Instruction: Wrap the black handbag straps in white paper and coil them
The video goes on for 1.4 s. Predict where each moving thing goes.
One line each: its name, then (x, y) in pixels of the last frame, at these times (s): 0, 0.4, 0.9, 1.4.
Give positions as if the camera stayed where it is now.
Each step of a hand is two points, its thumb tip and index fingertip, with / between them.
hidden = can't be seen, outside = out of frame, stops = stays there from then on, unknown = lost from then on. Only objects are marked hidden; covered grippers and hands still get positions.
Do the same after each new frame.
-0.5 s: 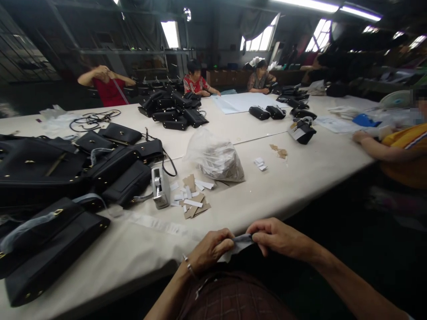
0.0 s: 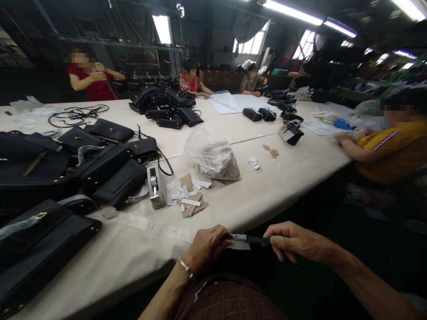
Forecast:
black handbag strap: (256, 240) (251, 246) (250, 242) (282, 231)
white wrapping paper: (238, 242) (244, 249) (238, 243) (273, 235)
left hand: (229, 241)/(230, 241) (244, 254)/(244, 254) (231, 249)/(234, 245) (274, 242)/(272, 235)
right hand: (267, 240)/(265, 247) (255, 245)/(253, 250) (254, 245)/(259, 252) (288, 230)/(290, 237)

